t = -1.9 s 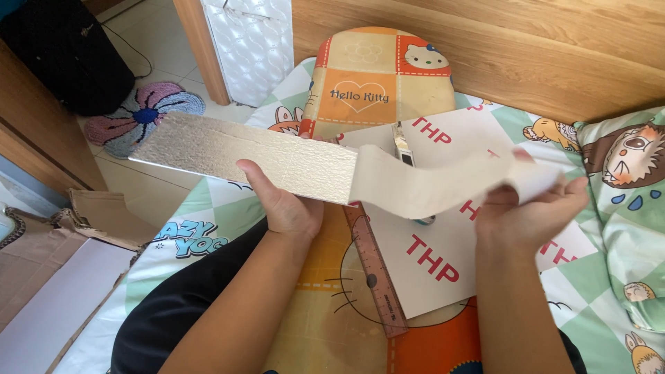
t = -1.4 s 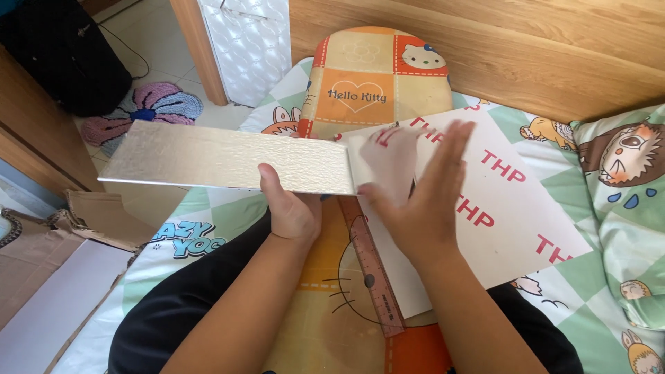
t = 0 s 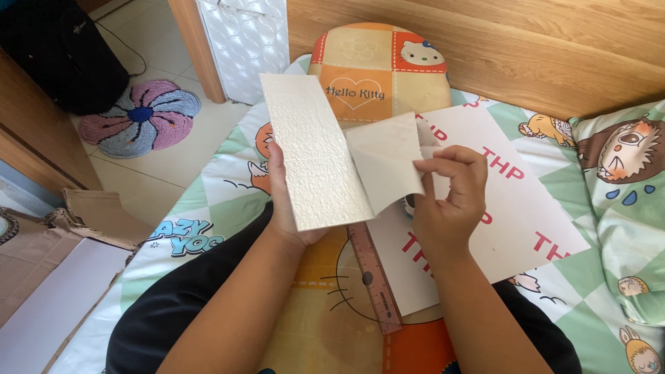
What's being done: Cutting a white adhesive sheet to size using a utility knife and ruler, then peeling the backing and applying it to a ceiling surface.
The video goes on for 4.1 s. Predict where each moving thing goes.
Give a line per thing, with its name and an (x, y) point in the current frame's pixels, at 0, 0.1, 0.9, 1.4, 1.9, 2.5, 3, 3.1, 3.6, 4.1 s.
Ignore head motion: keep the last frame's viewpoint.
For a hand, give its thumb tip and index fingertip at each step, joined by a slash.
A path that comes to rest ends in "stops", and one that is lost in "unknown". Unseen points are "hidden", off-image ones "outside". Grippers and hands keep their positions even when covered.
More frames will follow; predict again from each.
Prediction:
silver foil-faced adhesive foam strip: (315, 153) (315, 153) (306, 149) (322, 151) (335, 149) (292, 141) (246, 167) (259, 187) (198, 194) (252, 191)
white backing paper with red lettering: (387, 161) (390, 161) (386, 151) (397, 151) (418, 147) (399, 150) (335, 154) (363, 166) (366, 192) (385, 218)
left hand: (267, 142)/(329, 133) (266, 141)/(327, 133) (268, 132)/(327, 129) (283, 137)/(341, 140) (292, 141)/(368, 148) (227, 142)/(318, 122) (139, 151)/(295, 140) (131, 158)/(307, 158) (73, 225)/(270, 184) (146, 190)/(280, 190)
right hand: (422, 161)/(419, 167) (425, 166)/(425, 167) (382, 193)/(440, 127) (398, 179)/(449, 127) (428, 168)/(472, 136) (435, 185)/(447, 148) (390, 197)/(431, 115) (345, 257)/(415, 117) (402, 174)/(414, 165) (431, 206)/(467, 184)

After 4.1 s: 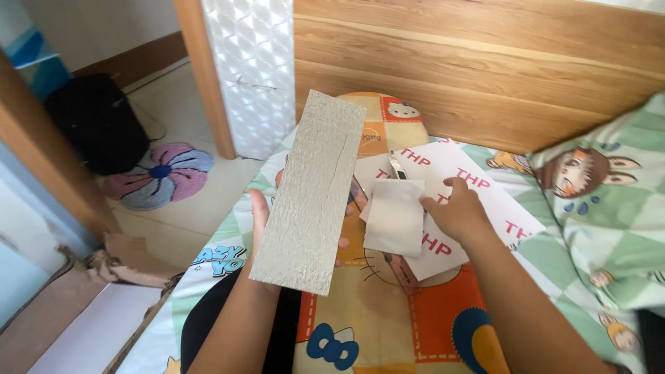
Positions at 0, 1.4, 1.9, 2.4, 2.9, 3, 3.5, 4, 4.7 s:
silver foil-faced adhesive foam strip: (310, 190) (356, 191) (387, 186) (289, 358) hidden hidden hidden hidden hidden
white backing paper with red lettering: (395, 216) (399, 218) (424, 203) (379, 328) hidden hidden hidden hidden hidden
left hand: (243, 191)/(327, 189) (332, 179)/(370, 200) (365, 178)/(396, 178) outside/(323, 332) unknown
right hand: (427, 201)/(450, 186) (403, 228)/(412, 226) (434, 214)/(430, 215) (392, 333)/(371, 257) unknown

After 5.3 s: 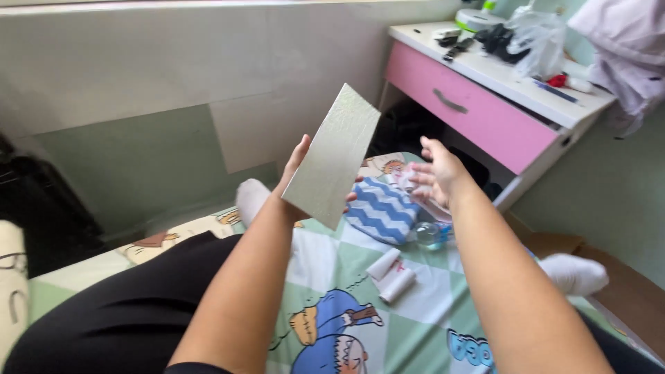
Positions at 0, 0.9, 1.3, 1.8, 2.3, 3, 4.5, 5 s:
silver foil-faced adhesive foam strip: (332, 156) (125, 143) (80, 151) (200, 123) (247, 113) (238, 136) (231, 126) (230, 126)
left hand: (303, 137)/(352, 163) (82, 173)/(167, 163) (43, 188)/(132, 167) (176, 157)/(213, 143) (224, 119)/(252, 115) (219, 154)/(257, 146) (218, 153)/(220, 158) (217, 156)/(221, 160)
right hand: (422, 137)/(424, 153) (124, 84)/(114, 116) (63, 97)/(31, 137) (199, 103)/(202, 101) (265, 101)/(255, 107) (264, 97)/(213, 111) (258, 98)/(210, 114) (255, 99)/(209, 116)

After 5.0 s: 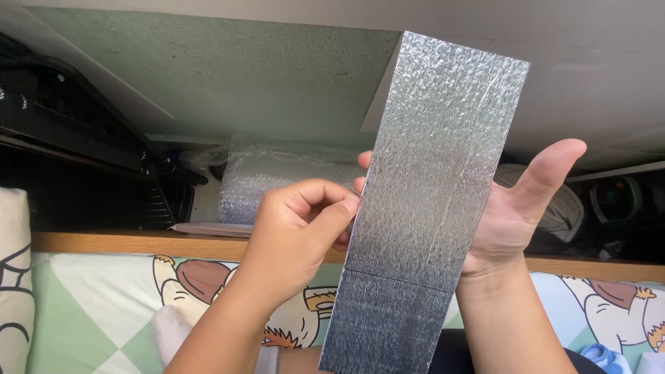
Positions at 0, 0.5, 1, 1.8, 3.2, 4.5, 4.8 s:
silver foil-faced adhesive foam strip: (428, 208) (409, 200) (395, 196) (408, 196) (445, 181) (422, 179) (428, 178)
left hand: (356, 202)/(358, 218) (337, 202)/(338, 214) (330, 210)/(328, 218) (332, 205)/(334, 218) (349, 212)/(353, 215) (340, 215)/(342, 222) (341, 214)/(342, 221)
right hand: (573, 158)/(389, 136) (521, 160)/(360, 155) (490, 167)/(348, 165) (522, 154)/(354, 162) (575, 132)/(412, 112) (536, 140)/(378, 129) (545, 135)/(390, 115)

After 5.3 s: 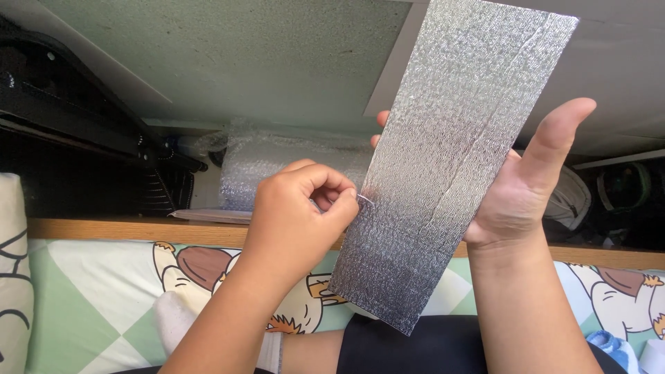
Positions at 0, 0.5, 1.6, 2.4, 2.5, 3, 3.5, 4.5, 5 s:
silver foil-faced adhesive foam strip: (447, 164) (445, 164) (451, 166) (470, 165) (472, 164) (459, 163) (461, 163) (465, 171) (467, 171)
thin white sliver of trimming: (364, 198) (364, 202) (363, 198) (360, 196) (361, 191) (343, 214) hidden hidden hidden
left hand: (347, 199)/(351, 205) (349, 203)/(354, 207) (348, 201)/(347, 207) (344, 198)/(350, 205) (348, 189)/(358, 192) (329, 201)/(344, 216) (352, 175)/(370, 173) (350, 173)/(346, 173) (341, 169)/(341, 154)
right hand: (588, 114)/(406, 97) (579, 120)/(400, 101) (592, 119)/(422, 81) (621, 114)/(447, 75) (622, 114)/(449, 79) (593, 104)/(431, 91) (598, 106)/(431, 87) (621, 112)/(423, 100) (622, 115)/(422, 100)

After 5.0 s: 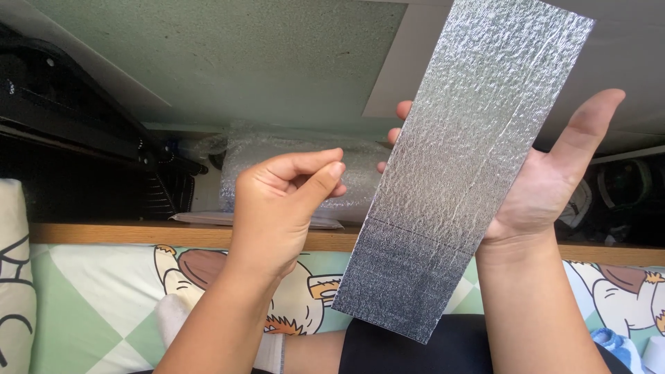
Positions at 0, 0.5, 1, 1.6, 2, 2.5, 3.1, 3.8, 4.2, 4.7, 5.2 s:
silver foil-faced adhesive foam strip: (462, 168) (460, 165) (457, 171) (454, 171) (453, 171) (472, 167) (482, 124) (527, 117) (578, 122) (516, 141) (459, 107)
left hand: (339, 168)/(339, 153) (325, 161)/(327, 133) (350, 182)/(329, 144) (341, 178)/(324, 145) (342, 171)/(327, 140) (331, 162)/(327, 149) unknown
right hand: (614, 110)/(417, 98) (610, 105)/(430, 86) (603, 99)/(429, 83) (598, 101)/(429, 82) (599, 99)/(429, 82) (661, 87)/(467, 64) (616, 102)/(497, 60) outside/(577, 23) outside outside/(560, 12) (395, 144)/(515, 41)

